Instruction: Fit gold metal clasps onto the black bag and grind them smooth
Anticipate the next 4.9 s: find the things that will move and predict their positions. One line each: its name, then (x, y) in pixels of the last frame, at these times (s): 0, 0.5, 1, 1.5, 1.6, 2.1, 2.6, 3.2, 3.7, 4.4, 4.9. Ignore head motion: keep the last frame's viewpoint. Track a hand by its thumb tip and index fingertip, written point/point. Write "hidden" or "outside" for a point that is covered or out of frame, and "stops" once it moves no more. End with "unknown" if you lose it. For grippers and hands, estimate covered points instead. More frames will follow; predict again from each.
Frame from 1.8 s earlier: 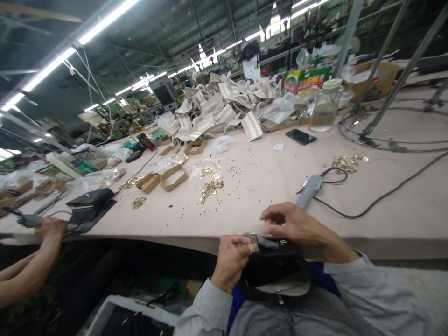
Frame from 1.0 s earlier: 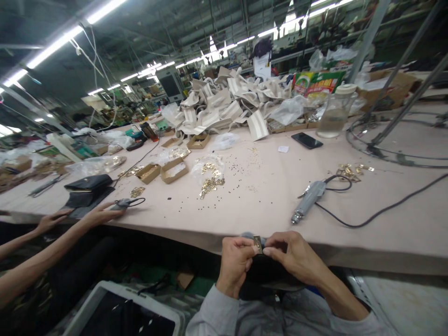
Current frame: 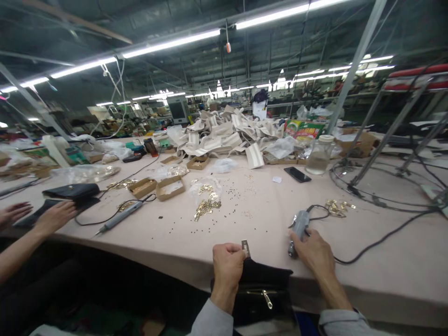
black bag: (262, 291) (264, 293) (272, 302) (268, 303) (269, 303) (269, 309) (263, 307) (264, 309) (265, 310) stops
gold metal clasp: (246, 248) (254, 245) (254, 250) (254, 255) (255, 254) (254, 261) (253, 262) (254, 263) (255, 265) stops
grey corded rotary tool: (299, 231) (304, 229) (304, 229) (302, 224) (301, 223) (304, 228) (286, 227) (284, 229) (291, 228) (280, 234) (286, 233)
left hand: (247, 252)/(246, 255) (254, 249)/(247, 251) (260, 251)/(252, 255) (260, 254)/(251, 258) (260, 254)/(250, 258) (259, 263)/(251, 267) (257, 266)/(252, 267) (256, 270)/(254, 270) (256, 271)/(253, 271) (258, 272)/(257, 272) (258, 273)/(256, 273)
right hand: (294, 232)/(307, 231) (270, 267)/(272, 268) (295, 242)/(296, 245) unknown

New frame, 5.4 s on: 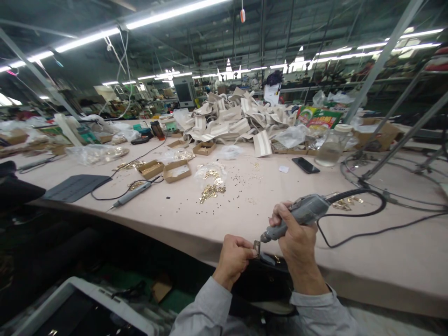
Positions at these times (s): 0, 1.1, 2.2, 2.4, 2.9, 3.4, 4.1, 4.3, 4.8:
black bag: (265, 284) (264, 285) (264, 288) (264, 289) (267, 288) (273, 292) (281, 302) (273, 298) (265, 289)
gold metal clasp: (257, 247) (257, 250) (257, 254) (257, 254) (256, 254) (257, 254) (256, 260) stops
grey corded rotary tool: (296, 217) (300, 218) (287, 224) (283, 224) (309, 217) (269, 232) (267, 233) (266, 233) (268, 236)
left hand: (257, 254)/(255, 254) (257, 249)/(256, 256) (257, 252)/(258, 259) (257, 254)/(258, 259) (257, 252)/(258, 259) (255, 253)/(260, 267) (259, 261)/(265, 260) (258, 265)/(264, 263) (265, 269)/(261, 266)
right hand: (278, 206)/(285, 206) (280, 207)/(289, 209) (263, 218)/(266, 217) (257, 219)/(263, 222) (282, 214)/(288, 216) (260, 246)/(265, 248) (260, 251)/(265, 249) (260, 254)/(264, 251) (262, 257)/(265, 250)

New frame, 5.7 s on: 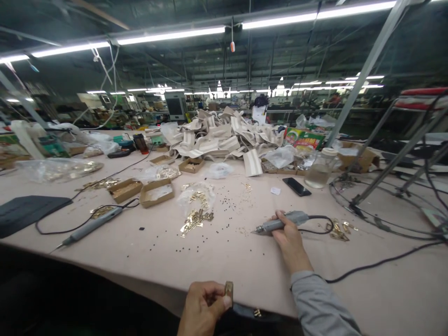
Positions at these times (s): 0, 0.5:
black bag: (255, 324) (248, 313)
grey corded rotary tool: (283, 221) (271, 210)
right hand: (275, 210)/(283, 212) (264, 201)/(271, 201)

